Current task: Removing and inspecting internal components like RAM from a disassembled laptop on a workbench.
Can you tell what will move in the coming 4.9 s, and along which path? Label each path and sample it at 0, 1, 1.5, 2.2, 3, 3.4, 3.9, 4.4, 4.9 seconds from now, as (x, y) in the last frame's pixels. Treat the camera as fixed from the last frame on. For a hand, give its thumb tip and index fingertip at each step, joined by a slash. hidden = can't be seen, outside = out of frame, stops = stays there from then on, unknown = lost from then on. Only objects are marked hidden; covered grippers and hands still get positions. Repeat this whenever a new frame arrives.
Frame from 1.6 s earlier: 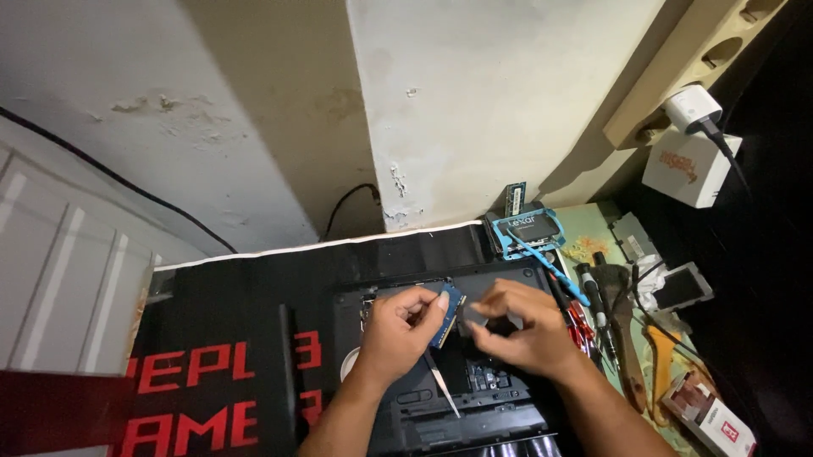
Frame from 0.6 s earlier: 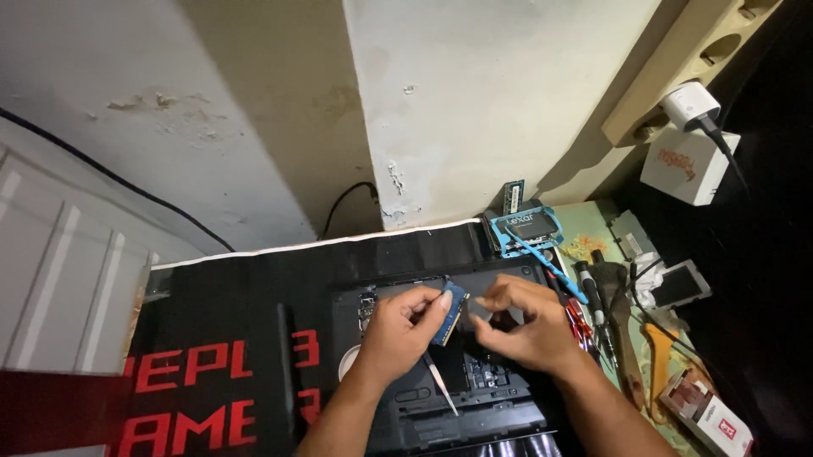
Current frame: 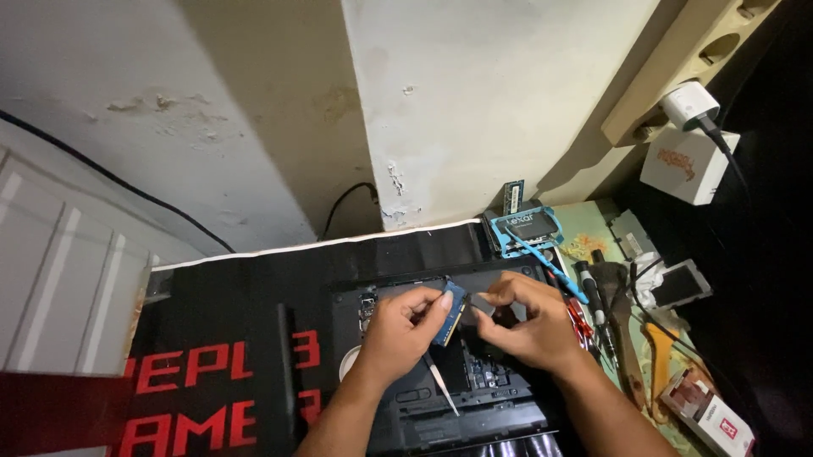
blue RAM module: (448, 314) (448, 314) (449, 315) (448, 314) (396, 285) (332, 270) (371, 271) (493, 282) (499, 298)
small dark gray eraser: (481, 303) (482, 303) (473, 320) (478, 309) (434, 314) hidden hidden hidden (547, 264)
round white plastic lid: (357, 366) (357, 366) (357, 366) (357, 366) (357, 366) (360, 378) (477, 321) (503, 324) (504, 322)
left hand: (448, 301)/(453, 311) (447, 301)/(451, 314) (447, 302)/(449, 316) (448, 301)/(452, 313) (389, 268)/(401, 279) (316, 254)/(334, 264) (359, 255)/(374, 262) (493, 265)/(497, 277) (498, 288)/(499, 295)
right hand: (472, 311)/(493, 314) (471, 314)/(488, 316) (471, 332)/(483, 330) (470, 320)/(487, 324) (441, 326)/(425, 312) (357, 424)/(340, 324) (478, 355)/(473, 264) (505, 362)/(503, 281) (542, 280)/(552, 235)

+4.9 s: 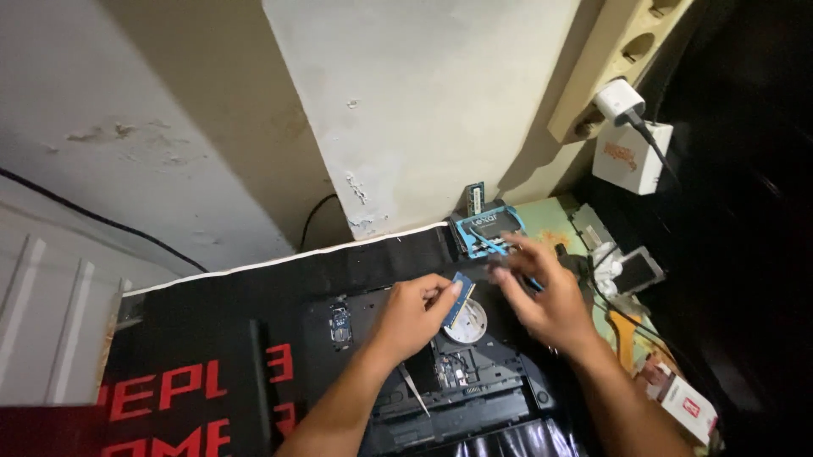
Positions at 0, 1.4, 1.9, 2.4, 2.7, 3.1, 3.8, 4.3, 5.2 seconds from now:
small dark gray eraser: (498, 261) (477, 298) (479, 300) (475, 310) (476, 314) (476, 317) (487, 299) (484, 304) (479, 312)
left hand: (455, 289)/(457, 295) (452, 291)/(449, 307) stops
right hand: (495, 278)/(500, 233) (469, 312)/(475, 299) (471, 313)/(479, 305) (468, 322)/(476, 314) (467, 321)/(479, 315) (470, 325)/(482, 322) (478, 308)/(491, 303) (474, 315)/(482, 309) (472, 324)/(483, 321)

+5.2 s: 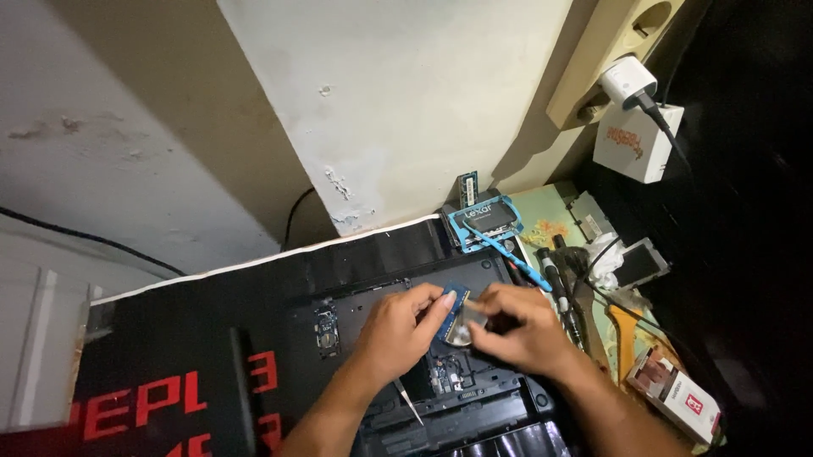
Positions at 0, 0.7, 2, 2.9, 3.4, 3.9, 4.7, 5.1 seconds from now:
blue RAM module: (451, 312) (449, 309) (443, 304) (452, 323) (452, 317) (425, 295) (434, 305) (439, 311)
small dark gray eraser: (474, 316) (463, 338) (489, 285) (493, 323) (495, 349) (476, 275) (475, 293) (469, 296)
left hand: (451, 301)/(447, 312) (450, 298)/(444, 314) (438, 291)/(433, 305) (452, 316)/(453, 329) (457, 302)/(448, 320) (427, 286)/(427, 289) (435, 290)/(424, 309) (442, 298)/(438, 313)
right hand: (466, 329)/(478, 326) (458, 349)/(470, 345) (484, 297)/(483, 277) (471, 393)/(466, 375) (490, 362)/(486, 340) (472, 290)/(470, 269) (466, 304)/(473, 291) (462, 310)/(474, 297)

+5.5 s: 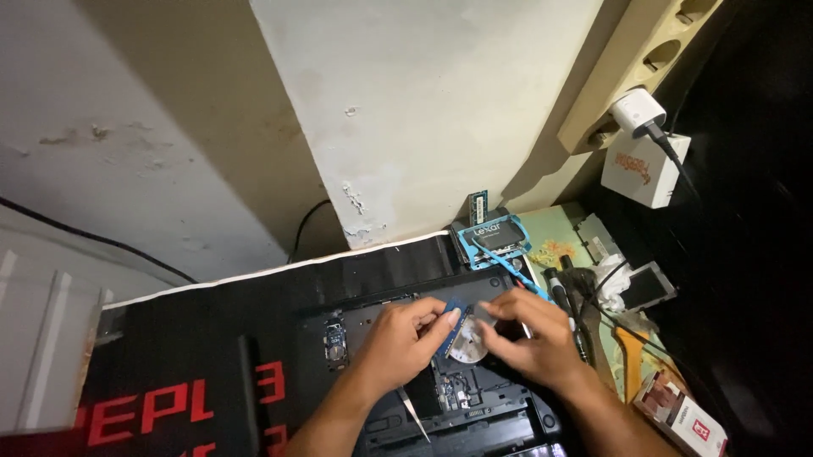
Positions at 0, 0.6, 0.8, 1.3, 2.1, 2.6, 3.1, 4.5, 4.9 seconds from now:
blue RAM module: (452, 329) (455, 328) (455, 327) (458, 325) (455, 318) (455, 316) (455, 317) (437, 300) (451, 314)
small dark gray eraser: (483, 315) (483, 323) (484, 317) (477, 336) (473, 346) (474, 340) (477, 338) (498, 316) (498, 316)
left hand: (456, 318)/(451, 330) (459, 316)/(449, 332) (458, 315)/(448, 331) (458, 317)/(455, 327) (458, 310)/(444, 326) (459, 309)/(453, 322) (458, 308)/(457, 316) (433, 294)/(436, 297) (450, 307)/(450, 311)
right hand: (477, 330)/(485, 322) (474, 336)/(487, 332) (476, 331)/(488, 324) (470, 349)/(478, 341) (469, 355)/(473, 348) (470, 351)/(478, 346) (470, 349)/(479, 344) (528, 275)/(527, 260) (557, 309)/(553, 291)

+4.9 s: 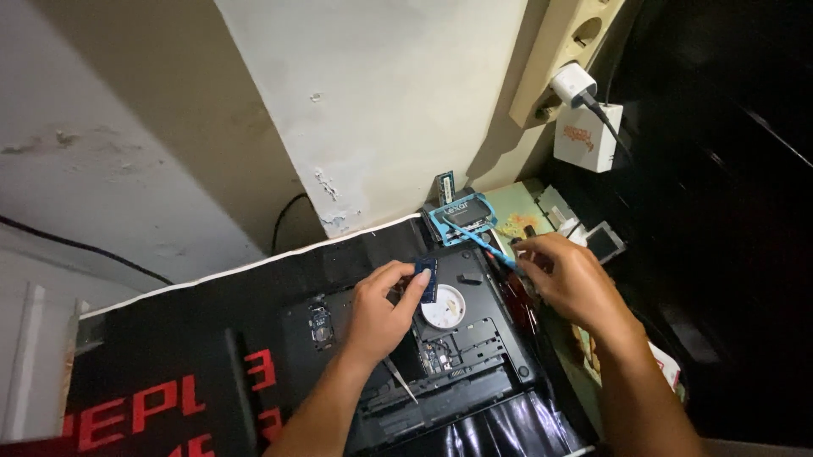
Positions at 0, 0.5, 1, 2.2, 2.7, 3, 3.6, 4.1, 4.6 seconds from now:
blue RAM module: (426, 281) (407, 276) (415, 275) (430, 284) (432, 286) (432, 286) (433, 286) (434, 285) (449, 285)
blue toothbrush: (488, 248) (488, 248) (483, 241) (486, 294) (489, 299) (489, 300) (488, 297) (498, 291) (511, 255)
left hand: (424, 274)/(425, 278) (408, 270)/(408, 276) (419, 266)/(415, 270) (428, 271)/(434, 277) (431, 272)/(436, 277) (432, 275)/(435, 277) (431, 275)/(437, 277) (435, 279)/(431, 279) (427, 300)/(452, 275)
right hand: (520, 268)/(516, 253) (475, 347)/(470, 333) (485, 247)/(486, 240) (495, 303)/(488, 295) (499, 308)/(490, 298) (499, 309)/(488, 300) (499, 307)/(489, 300) (501, 298)/(490, 292) (516, 259)/(505, 250)

